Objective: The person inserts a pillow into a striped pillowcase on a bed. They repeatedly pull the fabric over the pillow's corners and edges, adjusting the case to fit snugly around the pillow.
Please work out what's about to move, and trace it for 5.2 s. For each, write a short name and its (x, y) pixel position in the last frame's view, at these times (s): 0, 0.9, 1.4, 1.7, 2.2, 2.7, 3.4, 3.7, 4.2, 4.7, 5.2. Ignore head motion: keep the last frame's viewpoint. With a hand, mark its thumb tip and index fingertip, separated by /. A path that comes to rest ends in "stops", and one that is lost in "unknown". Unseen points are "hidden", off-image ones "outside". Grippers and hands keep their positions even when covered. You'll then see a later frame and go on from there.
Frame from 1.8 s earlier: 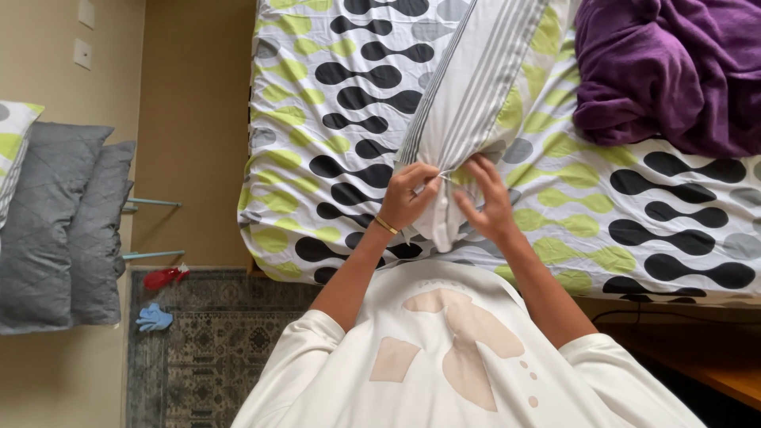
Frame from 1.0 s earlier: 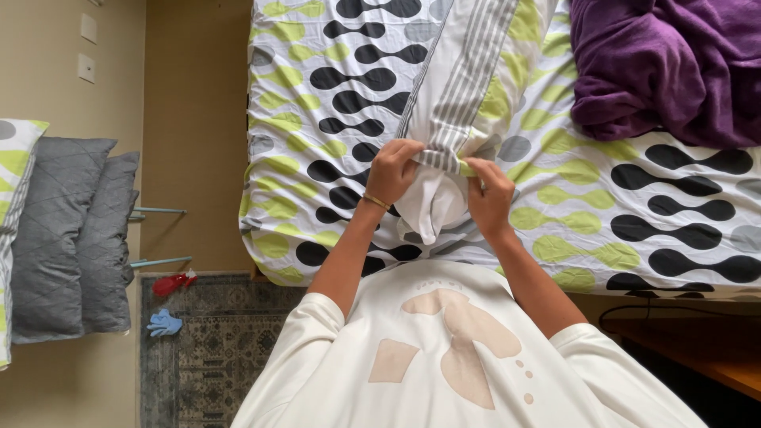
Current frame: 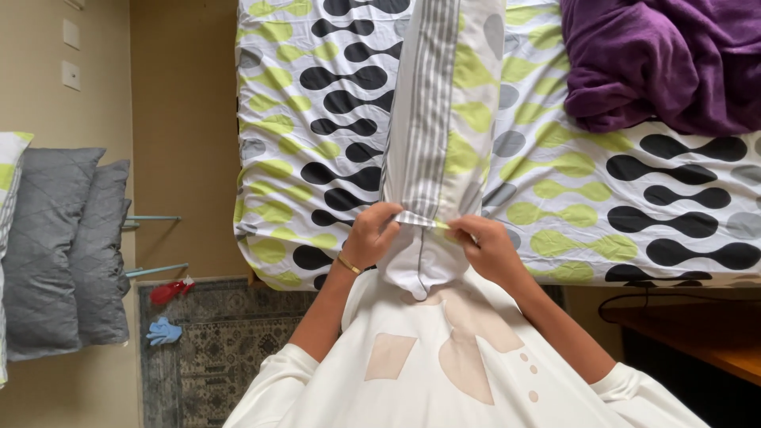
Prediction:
striped and patterned pillowcase: (442, 107) (427, 133) (415, 112) (423, 101) (367, 94) (379, 99) (388, 112) (392, 101) (391, 77) (395, 87) (403, 79)
white pillow: (422, 259) (403, 291) (387, 273) (404, 246) (376, 221) (382, 222) (398, 244) (381, 237) (423, 208) (444, 203) (453, 194)
left hand: (396, 220)/(402, 209) (387, 263)/(374, 269) (407, 125)/(390, 136) (383, 102)/(380, 105) (358, 192)/(353, 172) (367, 193)/(368, 191) (370, 231)/(367, 231) (365, 180)/(347, 162) (385, 168)/(372, 139) (425, 174)/(410, 153) (439, 168)/(424, 144)
right hand: (456, 234)/(445, 229) (428, 278)/(428, 278) (423, 163)/(437, 194) (450, 147)/(441, 166) (421, 202)/(421, 187) (423, 207)/(418, 211) (432, 207)/(434, 210) (420, 170)/(427, 172) (385, 131)/(394, 122) (452, 175)/(437, 143) (472, 152)/(465, 151)

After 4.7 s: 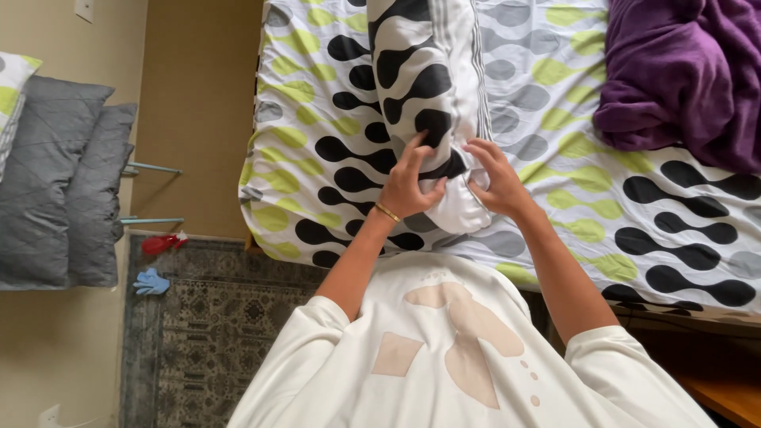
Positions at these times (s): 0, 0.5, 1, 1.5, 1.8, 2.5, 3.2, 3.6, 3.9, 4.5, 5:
striped and patterned pillowcase: (428, 83) (437, 77) (431, 85) (422, 97) (428, 102) (428, 119) (429, 131) (432, 131) (439, 112) (434, 46) (438, 39)
white pillow: (459, 210) (469, 202) (433, 241) (430, 251) (432, 264) (438, 282) (439, 297) (456, 295) (451, 275) (412, 147) (427, 169)
left hand: (444, 179)/(432, 154) (458, 174)/(447, 147) (417, 191)/(431, 184) (410, 210)/(410, 193) (415, 217)/(420, 213) (419, 263)/(420, 273) (423, 280)/(407, 288) (446, 280)/(431, 283) (436, 250)/(428, 256) (355, 194)/(350, 205) (396, 151)/(398, 132)
right hand: (471, 183)/(462, 148) (496, 163)/(490, 161) (453, 197)/(449, 196) (452, 201)/(444, 201) (454, 233)/(452, 234) (456, 251)/(456, 259) (454, 289)/(461, 294) (426, 149)/(461, 170) (486, 101)/(483, 131) (439, 166)/(432, 137) (458, 140)/(456, 132)

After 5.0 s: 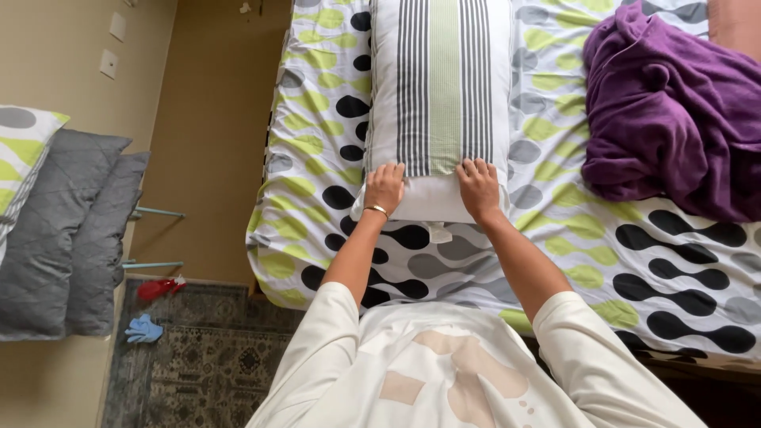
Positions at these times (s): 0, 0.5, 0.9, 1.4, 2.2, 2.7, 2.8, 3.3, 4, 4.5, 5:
striped and patterned pillowcase: (440, 81) (440, 73) (435, 91) (428, 100) (438, 105) (450, 100) (445, 90) (453, 92) (447, 105) stops
white pillow: (430, 200) (435, 193) (443, 214) (425, 229) (436, 229) (437, 223) (437, 215) (439, 226) (451, 228) (442, 229) (458, 223)
left hand: (400, 183)/(402, 165) (397, 169)/(406, 166) (401, 210)/(405, 210) (391, 209)/(397, 211) (418, 217)/(424, 202) (424, 230)/(421, 233) (423, 220)/(425, 220) (420, 205)/(409, 188) (435, 192)/(433, 181) (431, 189)/(430, 183) (445, 193)/(442, 177)
right hand: (460, 173)/(458, 166) (468, 160)/(461, 158) (460, 176)/(454, 180) (455, 210)/(452, 213) (474, 221)/(471, 221) (474, 196)/(481, 189) (470, 186)/(483, 176) (424, 172)/(433, 180) (466, 204)/(474, 174) (455, 218)/(451, 210) (482, 188)/(476, 182)

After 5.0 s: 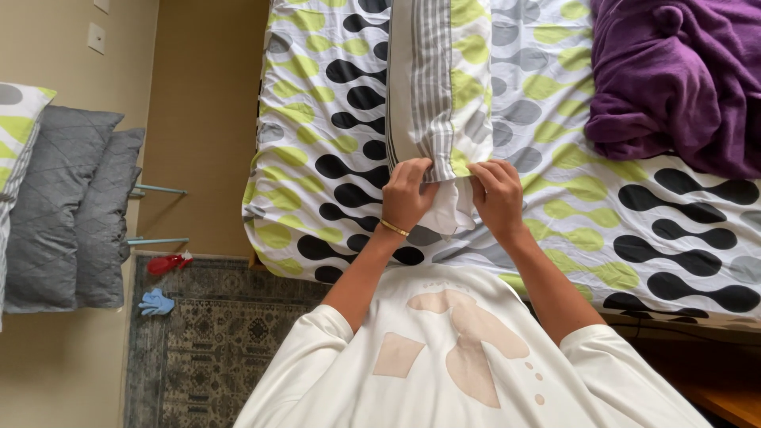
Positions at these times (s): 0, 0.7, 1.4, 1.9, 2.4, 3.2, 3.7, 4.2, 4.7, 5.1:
striped and patterned pillowcase: (440, 86) (441, 86) (441, 88) (432, 92) (428, 108) (434, 126) (430, 135) (435, 117) (445, 76) (445, 69)
white pillow: (448, 207) (439, 220) (451, 216) (434, 238) (432, 258) (431, 285) (446, 288) (445, 261) (425, 190) (421, 170)
left hand: (436, 176)/(431, 160) (424, 177)/(429, 177) (438, 176)/(435, 177) (433, 188)/(429, 195) (421, 225)/(415, 235) (422, 265)/(414, 277) (422, 276)/(406, 284) (421, 237)/(419, 238) (356, 187)/(356, 198) (381, 170)/(376, 161)
right hand: (473, 171)/(467, 165) (453, 191)/(460, 167) (466, 177)/(465, 167) (470, 206)/(464, 203) (458, 232)/(454, 228) (452, 266)/(450, 271) (457, 202)/(465, 213) (466, 128)/(468, 152) (410, 136)/(413, 133) (457, 167)/(459, 150)

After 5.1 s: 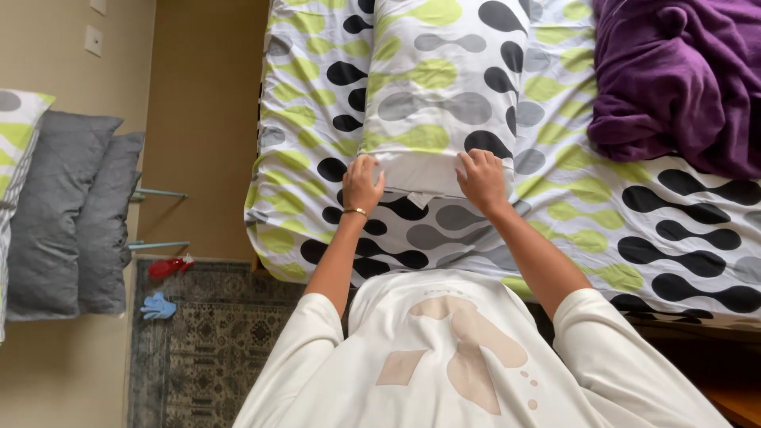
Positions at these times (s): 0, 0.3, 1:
striped and patterned pillowcase: (445, 71) (448, 70) (444, 87)
white pillow: (422, 174) (431, 179) (443, 203)
left hand: (382, 174)/(376, 165) (398, 162)/(397, 147) (397, 202)/(414, 199)
right hand: (458, 170)/(460, 153) (463, 155)/(462, 155) (469, 171)/(460, 168)

